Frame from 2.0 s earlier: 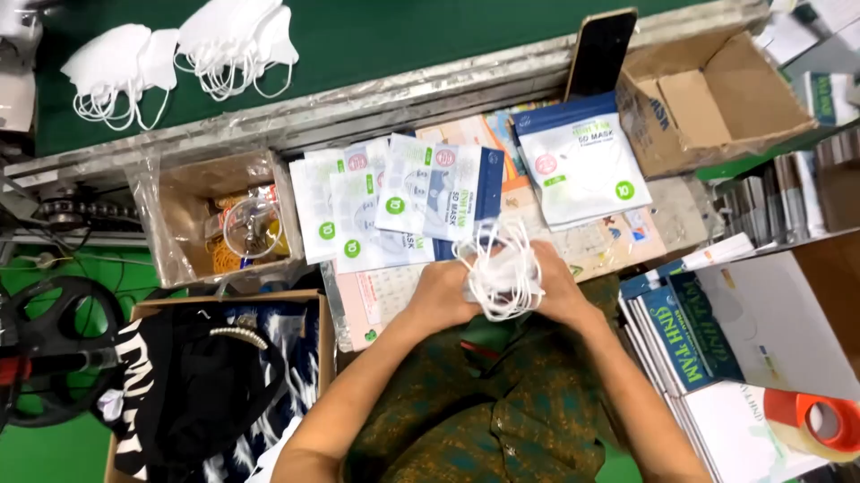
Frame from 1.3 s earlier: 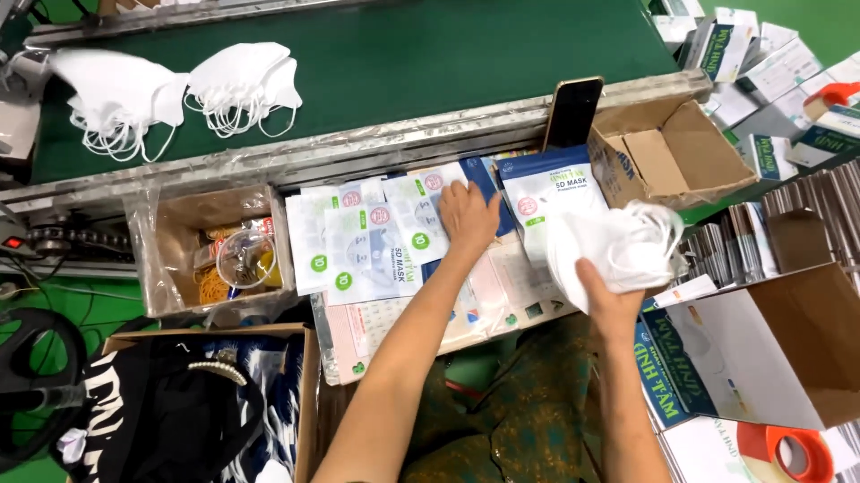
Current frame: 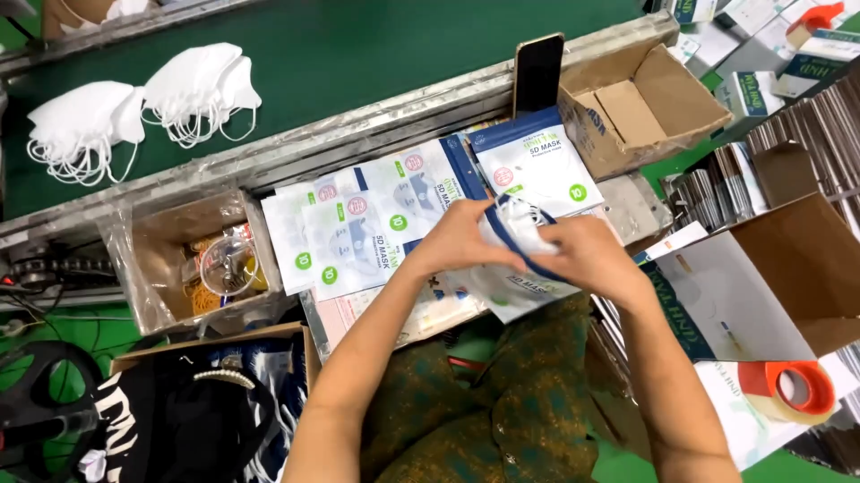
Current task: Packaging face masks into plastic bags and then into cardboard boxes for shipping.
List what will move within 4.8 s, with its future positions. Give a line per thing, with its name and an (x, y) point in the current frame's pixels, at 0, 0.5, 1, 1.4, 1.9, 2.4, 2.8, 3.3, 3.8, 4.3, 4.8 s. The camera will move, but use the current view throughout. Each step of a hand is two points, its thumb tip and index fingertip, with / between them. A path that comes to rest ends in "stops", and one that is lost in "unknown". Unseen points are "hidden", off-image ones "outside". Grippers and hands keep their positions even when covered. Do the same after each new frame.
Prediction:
stack of white masks: (199, 89) (199, 89) (199, 89) (199, 89) (369, 44) (596, 226) (473, 222) (483, 278) (512, 240) (554, 232) (512, 241)
white and blue mask pouch: (517, 268) (526, 279) (532, 249) (510, 162) stops
white and blue mask pouch: (417, 190) (417, 190) (417, 190) (417, 190) (417, 190) (417, 190) (417, 190) (417, 190) (417, 190) (404, 212) (395, 207)
left hand: (515, 268)/(513, 212) (532, 261)/(530, 247) (528, 218)/(520, 222) (420, 48)/outside (360, 68)/(361, 51) (429, 264)/(431, 237) (456, 265)/(443, 235) (488, 293)/(457, 219) (490, 217)/(487, 188) (449, 207)/(437, 203) (441, 206)/(433, 205)
right hand: (540, 273)/(554, 262) (554, 281)/(547, 272) (555, 231)/(568, 222) (520, 171)/(550, 112) (498, 166)/(527, 114) (557, 219)/(579, 180) (501, 248)/(544, 210) (494, 282)/(498, 241) (510, 281)/(513, 246) (541, 256)/(565, 229) (495, 268)/(510, 232)

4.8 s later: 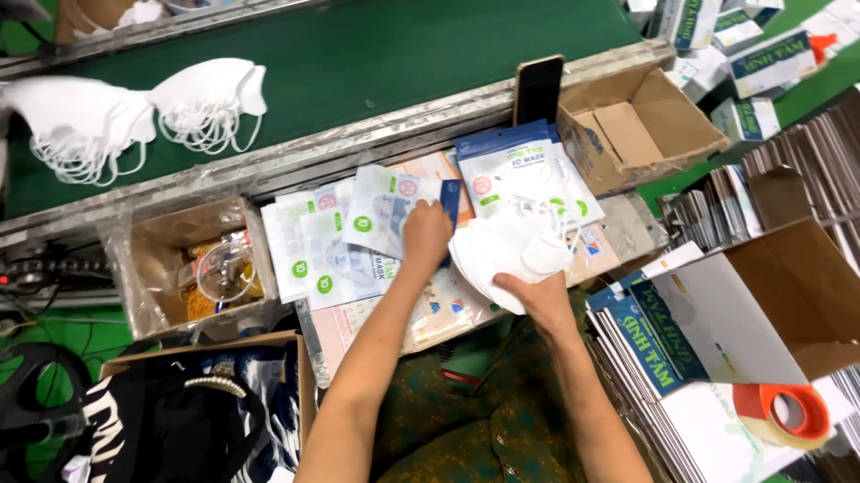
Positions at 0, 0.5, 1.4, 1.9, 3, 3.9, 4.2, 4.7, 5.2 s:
stack of white masks: (513, 252) (509, 221) hidden hidden hidden hidden hidden hidden hidden
stack of white masks: (208, 98) (208, 98) (208, 98) (208, 98) (188, 85) (510, 222) (452, 241) (466, 289) (479, 315)
white and blue mask pouch: (399, 212) (436, 228) (525, 290) (540, 274) (512, 160) stops
left hand: (445, 214)/(438, 211) (427, 223)/(428, 204) (543, 280)/(542, 258) (544, 260)/(531, 256) (255, 86)/(168, 60) (394, 264)/(399, 241) (466, 293)/(442, 256) (462, 311)/(437, 260) (460, 326)/(457, 316)
right hand: (495, 278)/(513, 243) (484, 247)/(497, 230) (559, 293)/(551, 283) (558, 268)/(577, 264) (520, 163)/(533, 122) (524, 225)/(547, 197) (461, 254)/(481, 228) (473, 308)/(475, 268) (450, 305)/(470, 236)

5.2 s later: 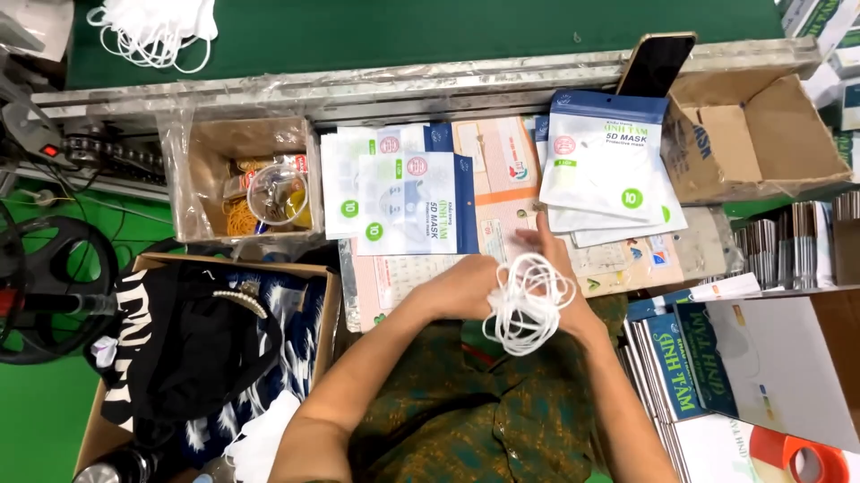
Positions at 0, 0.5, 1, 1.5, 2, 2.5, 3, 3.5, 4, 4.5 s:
stack of white masks: (528, 298) (580, 245) (524, 238) (561, 236) hidden hidden hidden hidden hidden hidden
white and blue mask pouch: (413, 204) (432, 209) (448, 231) (536, 272) (568, 275) (573, 196) (571, 155) hidden hidden hidden
stack of filled mask pouches: hidden hidden hidden hidden hidden (653, 123) (585, 163) (625, 198) (624, 244) outside
left hand: (507, 305)/(505, 294) (487, 226)/(478, 208) (491, 233)/(470, 181) (565, 281)/(571, 185) (578, 274)/(579, 258) (546, 133)/(546, 152) (571, 149)/(557, 126) (568, 244)/(551, 111) (592, 275)/(549, 182) (803, 366)/(842, 357)
right hand: (503, 283)/(541, 216) (550, 262)/(564, 237) (506, 255)/(524, 226) (560, 292)/(552, 276) (602, 287)/(638, 240) (678, 189)/(741, 135) (601, 153)/(652, 139) (608, 243)/(681, 170) (598, 278)/(670, 230) outside

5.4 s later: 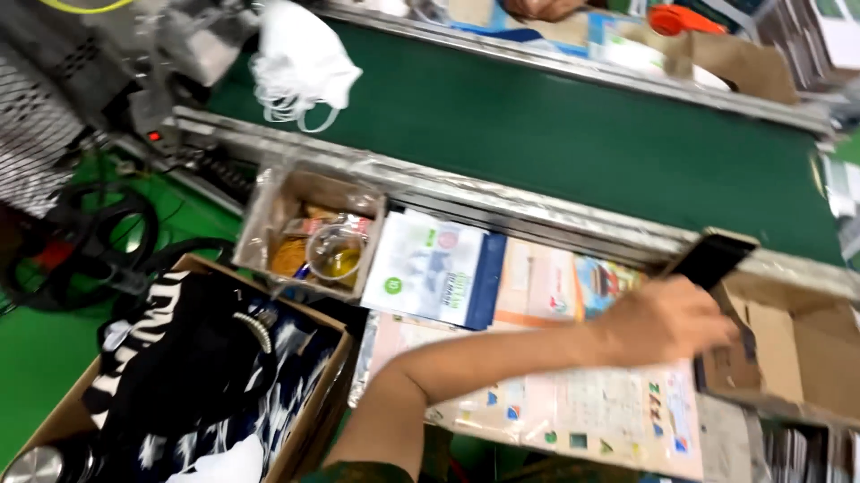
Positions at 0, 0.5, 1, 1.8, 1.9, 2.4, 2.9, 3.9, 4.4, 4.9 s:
stack of white masks: (302, 64) (302, 64) (515, 192) (608, 378) (599, 384) (581, 408) (576, 384) (571, 384) (582, 418) hidden
white and blue mask pouch: (434, 271) (434, 271) (434, 271) (434, 271) (434, 271) (434, 271) (434, 271) (472, 302) (531, 332) (581, 383)
left hand: (706, 345)/(726, 340) (450, 134)/(425, 61) (496, 196)/(508, 183) (582, 427)/(587, 378) (563, 402)/(566, 375) (552, 420)/(569, 381) (521, 318)/(522, 304) (513, 326)/(512, 324) (574, 365)/(576, 305) (624, 442)/(631, 392)
right hand: outside (576, 382)/(577, 373) (602, 337)/(659, 286) (607, 393)/(646, 377) (607, 399)/(673, 387) (561, 406)/(582, 364) (552, 386)/(568, 365) (547, 383)/(570, 356) (585, 383)/(596, 363) (608, 418)/(609, 408)

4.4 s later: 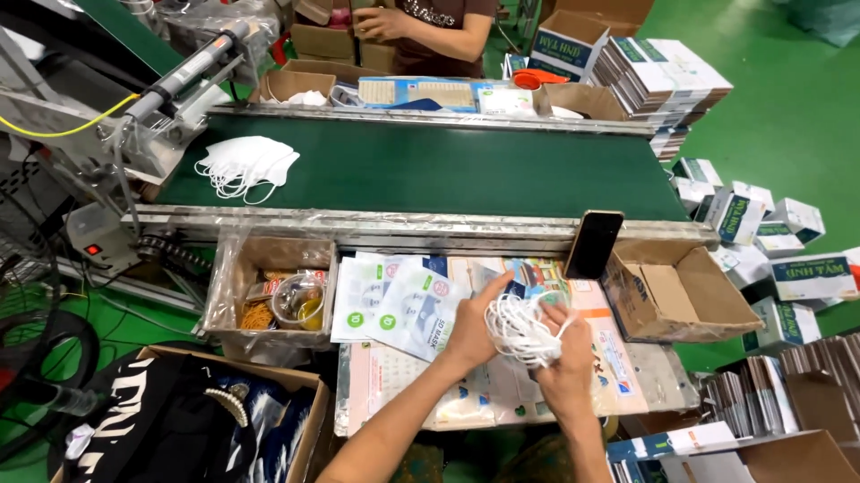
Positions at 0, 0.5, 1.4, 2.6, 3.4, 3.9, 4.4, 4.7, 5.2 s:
stack of white masks: (249, 164) (249, 164) (249, 164) (329, 155) (651, 407) (540, 349) (529, 399) (532, 415) (565, 361)
white and blue mask pouch: (481, 309) (530, 347) (563, 377) (541, 296) (557, 309) stops
left hand: (519, 322)/(508, 276) (567, 368)/(563, 332) (580, 365)/(579, 357) (353, 176)/(326, 140) (467, 325)/(469, 306) (516, 374)/(515, 344) (519, 402)/(517, 358) (517, 425)/(512, 409) (476, 333)/(463, 322)
right hand: (530, 337)/(534, 318) (559, 377)/(557, 369) (586, 371)/(599, 374) (559, 310)/(588, 279) (603, 359)/(607, 332) (556, 375)/(609, 350) (525, 403)/(536, 364) (516, 402)/(529, 351) (537, 380)/(550, 356)

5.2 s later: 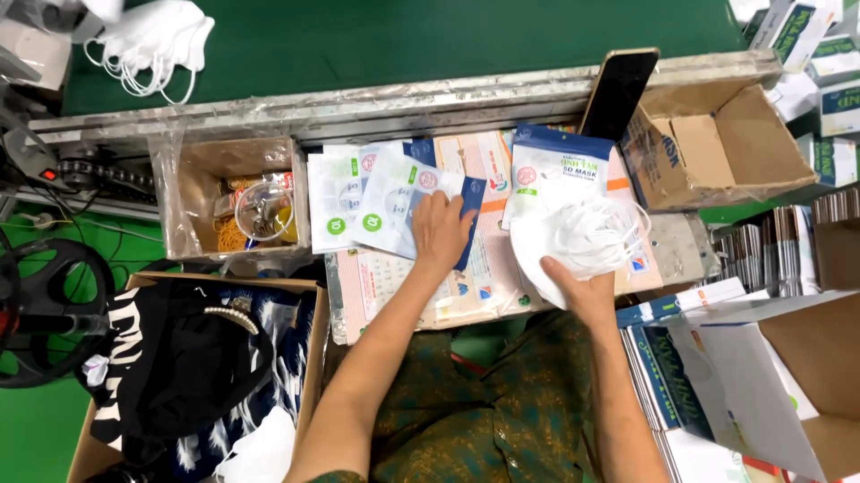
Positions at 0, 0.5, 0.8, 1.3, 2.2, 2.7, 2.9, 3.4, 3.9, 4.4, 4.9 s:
stack of white masks: (578, 241) (548, 216) (541, 247) hidden hidden hidden hidden hidden hidden hidden hidden
white and blue mask pouch: (414, 208) (478, 214) (493, 220) (516, 290) (539, 245) (549, 181) (578, 177) (593, 179) (593, 179) (593, 179) hidden
left hand: (474, 218)/(459, 207) (483, 207)/(483, 183) (530, 244)/(527, 194) (548, 277)/(553, 251) (531, 198)/(531, 211) (543, 190)/(519, 163) (582, 201)/(557, 165) (519, 217)/(518, 209) (439, 204)/(417, 162) (410, 184)/(378, 152) (269, 402)/(267, 396)
right hand: (544, 263)/(560, 235) (522, 235)/(536, 210) (556, 261)/(545, 237) (559, 282)/(556, 263) (582, 263)/(636, 208) (572, 203)/(617, 170) (595, 200)/(632, 172) (517, 250)/(518, 252) (496, 256)/(492, 257) (498, 242)/(500, 248) (504, 244)/(506, 252)

